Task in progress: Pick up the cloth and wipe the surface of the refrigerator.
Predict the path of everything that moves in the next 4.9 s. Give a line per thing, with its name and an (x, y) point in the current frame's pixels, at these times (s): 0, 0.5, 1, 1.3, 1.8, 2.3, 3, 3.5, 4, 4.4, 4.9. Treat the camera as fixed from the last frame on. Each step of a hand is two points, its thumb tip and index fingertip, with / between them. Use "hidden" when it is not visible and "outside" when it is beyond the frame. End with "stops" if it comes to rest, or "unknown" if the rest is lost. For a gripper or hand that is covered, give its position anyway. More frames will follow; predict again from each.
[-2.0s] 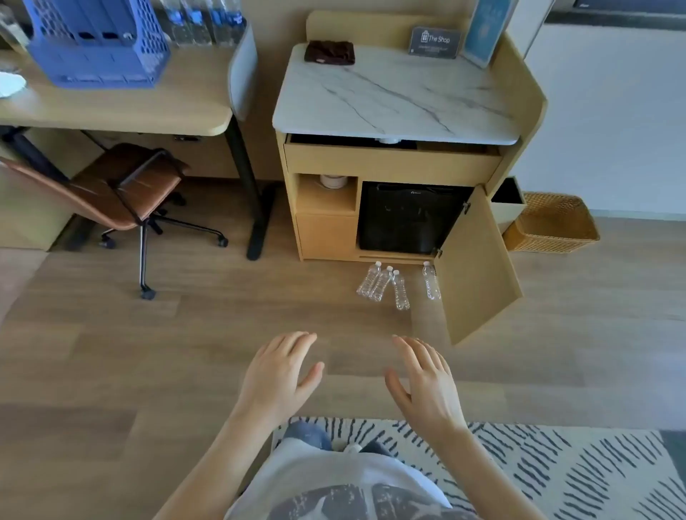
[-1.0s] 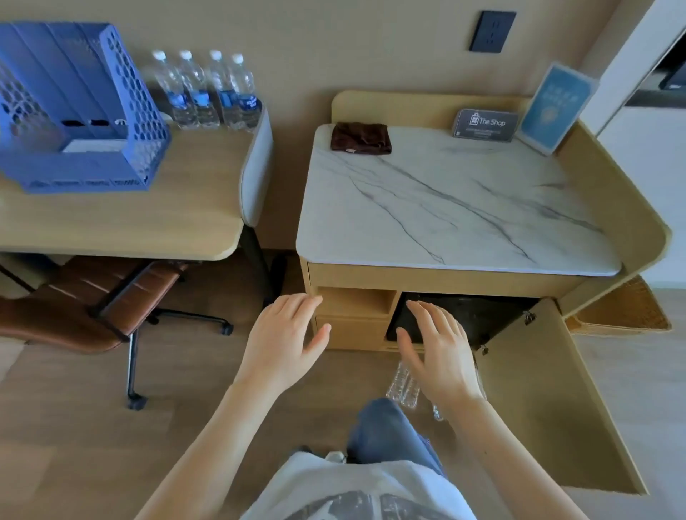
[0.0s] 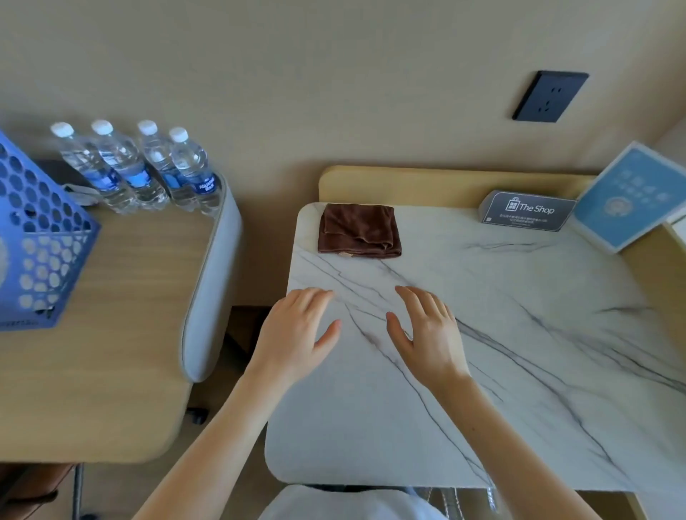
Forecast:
dark brown cloth: (359, 231) (359, 231) (356, 231) (355, 236) (358, 258) (374, 296) (401, 370) outside outside outside outside
left hand: (336, 320)/(328, 300) (338, 252)/(334, 241) (342, 235)/(338, 231) (336, 239)/(331, 237) (336, 262)/(333, 258) (330, 308)/(325, 298) (346, 386)/(339, 367) outside outside outside outside
right hand: (392, 314)/(400, 296) (385, 244)/(388, 225) (360, 222)/(361, 205) (357, 226)/(363, 211) (367, 258)/(375, 235) (382, 309)/(385, 282) (403, 381)/(420, 343) outside outside outside outside

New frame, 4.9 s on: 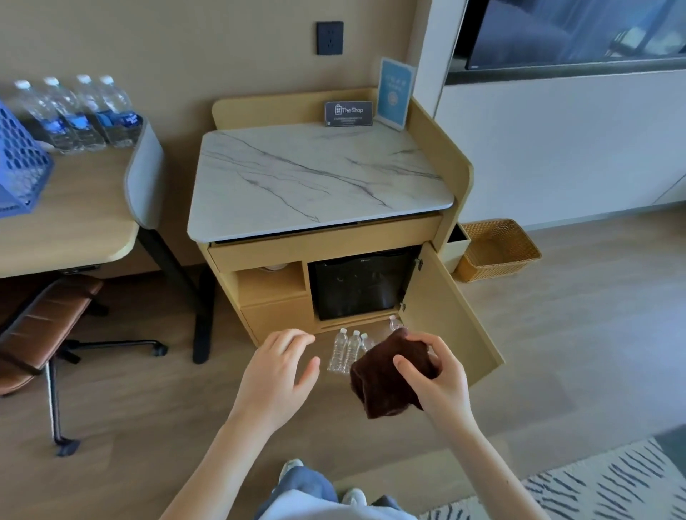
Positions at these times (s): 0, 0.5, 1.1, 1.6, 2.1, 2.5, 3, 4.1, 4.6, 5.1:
dark brown cloth: (392, 373) (418, 358) (368, 276) (360, 310) (360, 311) (355, 284) (353, 281) (349, 286) stops
left hand: (315, 357)/(314, 339) (343, 343)/(340, 333) (325, 273)/(326, 262) (342, 306)/(341, 295) (343, 297)/(343, 285) (335, 270)/(333, 255) (327, 272)/(328, 260) (327, 273)/(329, 263) (325, 274)/(329, 264) (321, 273)/(324, 265)
right hand: (396, 359)/(408, 335) (421, 348)/(432, 327) (371, 274)/(379, 261) (360, 308)/(363, 298) (360, 308)/(362, 297) (354, 279)/(359, 270) (354, 274)/(363, 266) (347, 274)/(356, 272) (343, 280)/(348, 276) (341, 275)/(347, 271)

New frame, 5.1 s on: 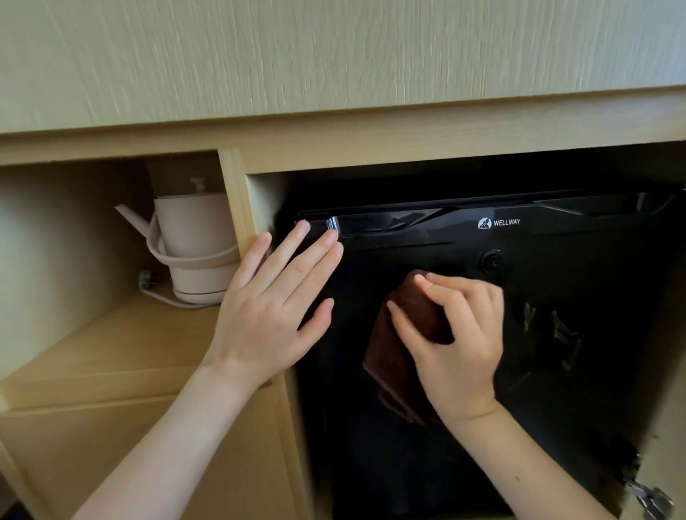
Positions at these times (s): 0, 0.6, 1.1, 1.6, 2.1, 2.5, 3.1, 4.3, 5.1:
dark brown cloth: (411, 346) (442, 331) (424, 332) (590, 313) (546, 319) (577, 312) (602, 308) (555, 394) (534, 331)
left hand: (322, 283)/(331, 236) (323, 285)/(332, 235) (328, 284)/(336, 231) (422, 287)/(445, 234) (430, 292)/(453, 237) (430, 293)/(455, 239) (431, 293)/(455, 240) (430, 294)/(445, 250) (423, 298)/(434, 257)
right hand: (400, 297)/(422, 280) (436, 282)/(461, 260) (410, 286)/(428, 264) (578, 263)/(606, 243) (531, 274)/(553, 249) (589, 252)/(614, 239) (634, 242)/(662, 234) (559, 344)/(586, 333) (545, 276)/(571, 266)

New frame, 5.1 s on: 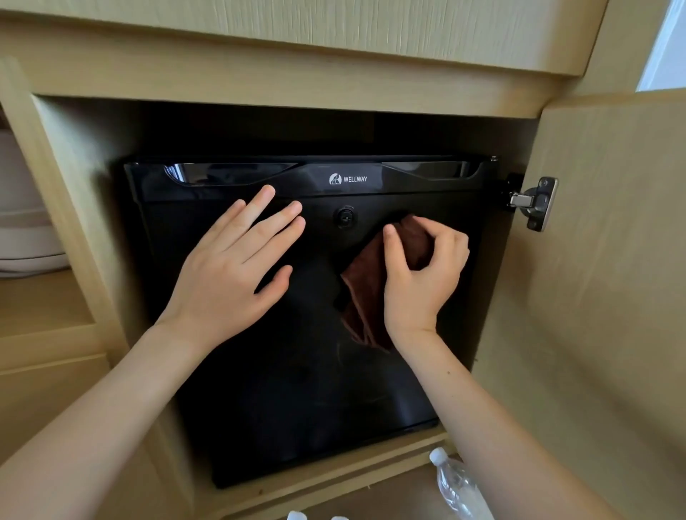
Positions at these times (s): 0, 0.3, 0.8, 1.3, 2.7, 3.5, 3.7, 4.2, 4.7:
dark brown cloth: (383, 281) (370, 341) (357, 338) (359, 334) (416, 284) (424, 293) (420, 281) (398, 389) (380, 324)
left hand: (283, 254)/(294, 213) (283, 254)/(294, 214) (283, 256)/(293, 215) (283, 255)/(293, 215) (283, 256)/(293, 217) (285, 259)/(295, 221) (287, 278)/(304, 244) (279, 303)/(295, 267) (278, 307)/(293, 271)
right hand: (391, 232)/(412, 224) (368, 301)/(386, 292) (353, 298)/(371, 288) (354, 293)/(373, 285) (432, 230)/(452, 231) (438, 243)/(455, 246) (436, 230)/(452, 236) (423, 346)/(433, 355) (396, 278)/(410, 280)

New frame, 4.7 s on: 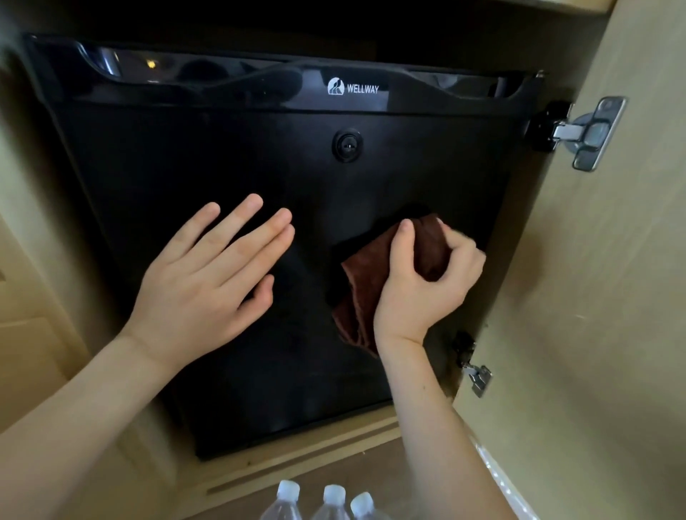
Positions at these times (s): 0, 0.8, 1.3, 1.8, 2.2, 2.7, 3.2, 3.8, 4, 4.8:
dark brown cloth: (386, 283) (334, 282) (320, 331) (289, 348) (250, 284) (248, 372) (219, 350) (195, 353) (210, 379) (239, 373)
left hand: (263, 261)/(281, 216) (245, 246)/(265, 197) (248, 248)/(268, 199) (201, 244)/(219, 160) (168, 240)/(176, 153) (150, 233)/(119, 140) (148, 237)/(118, 146) (149, 239)/(119, 149) (148, 238)/(147, 174) (197, 289)/(116, 208)
right hand: (407, 228)/(423, 231) (350, 220)/(373, 224) (330, 275)/(353, 277) (302, 298)/(331, 299) (252, 215)/(284, 221) (259, 316)/(291, 317) (227, 293)/(260, 299) (196, 295)/(231, 295) (211, 324)/(242, 321) (243, 322)/(277, 318)

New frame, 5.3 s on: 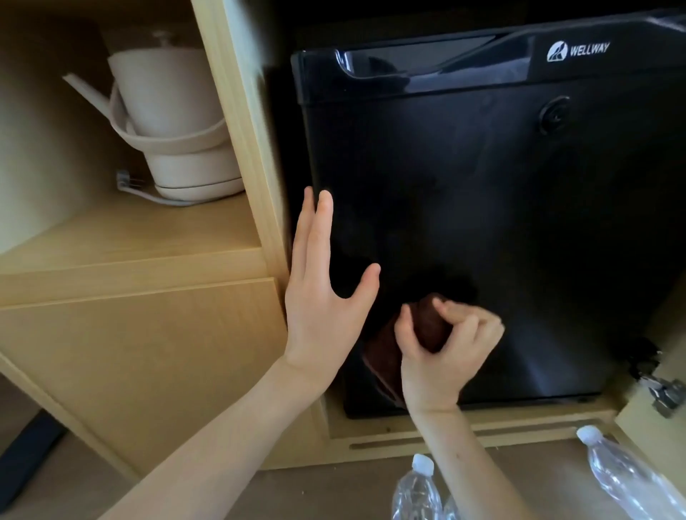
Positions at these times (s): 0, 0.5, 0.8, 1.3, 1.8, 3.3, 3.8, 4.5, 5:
dark brown cloth: (409, 350) (401, 334) (400, 363) (400, 375) (395, 381) (440, 353) (470, 347) (502, 362) (529, 347)
left hand: (372, 265)/(322, 193) (370, 267)/(318, 201) (372, 282)/(317, 217) (370, 329)/(325, 277) (370, 330)/(326, 280) (411, 295)/(417, 241) (422, 301)/(412, 243) (451, 302)/(453, 243) (482, 294)/(498, 238)
right hand: (413, 303)/(440, 308) (403, 281)/(429, 292) (405, 315)/(425, 328) (404, 335)/(426, 342) (397, 354)/(423, 343) (445, 314)/(472, 307) (484, 306)/(513, 302) (521, 322)/(551, 320) (553, 303)/(584, 303)

